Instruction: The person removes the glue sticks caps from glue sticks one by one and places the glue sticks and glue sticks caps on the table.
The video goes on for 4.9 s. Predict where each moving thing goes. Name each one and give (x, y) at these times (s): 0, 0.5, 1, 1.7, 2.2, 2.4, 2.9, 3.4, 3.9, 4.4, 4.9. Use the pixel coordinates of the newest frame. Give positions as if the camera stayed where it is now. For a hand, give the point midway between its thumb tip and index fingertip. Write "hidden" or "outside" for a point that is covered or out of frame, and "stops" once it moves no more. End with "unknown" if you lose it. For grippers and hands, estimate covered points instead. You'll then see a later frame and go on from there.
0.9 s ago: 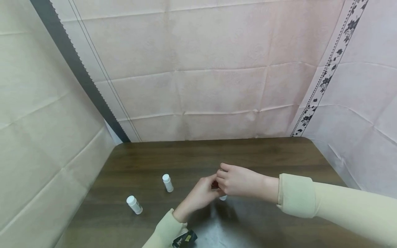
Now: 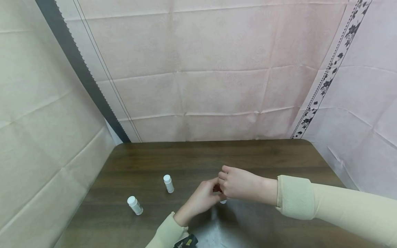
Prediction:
white glue stick: (223, 200) (222, 198) (218, 194) (203, 195) (195, 196) (194, 196) (192, 196) (190, 197) (182, 198) (174, 198) (172, 199)
translucent plastic glue stick cap: hidden (224, 190) (235, 183) (249, 175) (267, 172) (271, 172) (279, 180) (281, 184) stops
left hand: (226, 191) (225, 192) (220, 194) (205, 194) (196, 194) (195, 194) (193, 196) (190, 195) (183, 197) (175, 198) (173, 198)
right hand: (225, 185) (229, 178) (236, 175) (248, 177) (265, 173) (270, 174) (275, 181) (279, 185) stops

